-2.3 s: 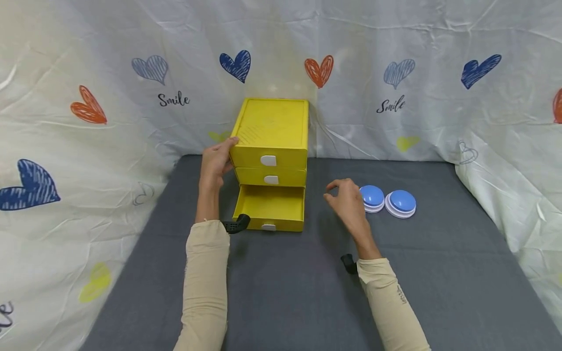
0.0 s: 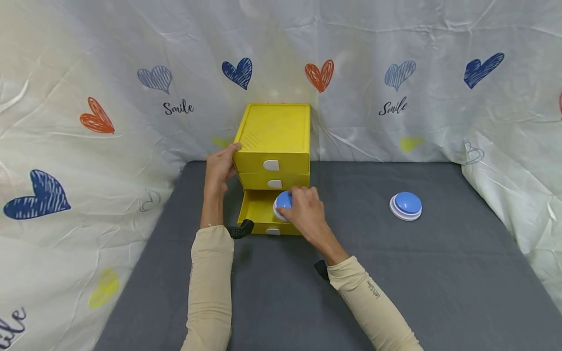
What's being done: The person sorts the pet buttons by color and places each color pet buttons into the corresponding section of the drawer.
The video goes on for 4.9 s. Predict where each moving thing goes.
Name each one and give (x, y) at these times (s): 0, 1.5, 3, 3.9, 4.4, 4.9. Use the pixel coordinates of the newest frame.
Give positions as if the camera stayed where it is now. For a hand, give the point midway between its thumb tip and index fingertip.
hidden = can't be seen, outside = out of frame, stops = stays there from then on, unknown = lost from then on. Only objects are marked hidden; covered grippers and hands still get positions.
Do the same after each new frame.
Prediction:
blue and white pet button: (284, 206) (258, 214) stops
blue and white pet button: (407, 205) (407, 205) (404, 204) (388, 202) (353, 204) (309, 204)
right hand: (267, 201) (246, 210) (384, 198) (367, 196) (332, 198) (290, 200)

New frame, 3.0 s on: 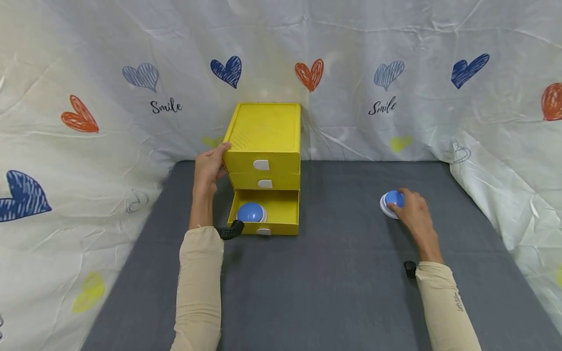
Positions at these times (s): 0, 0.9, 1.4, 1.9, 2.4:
blue and white pet button: (393, 203) (377, 202) (342, 204) (298, 204) (277, 207)
right hand: (374, 198) (358, 195) (322, 198) (280, 200) (257, 205)

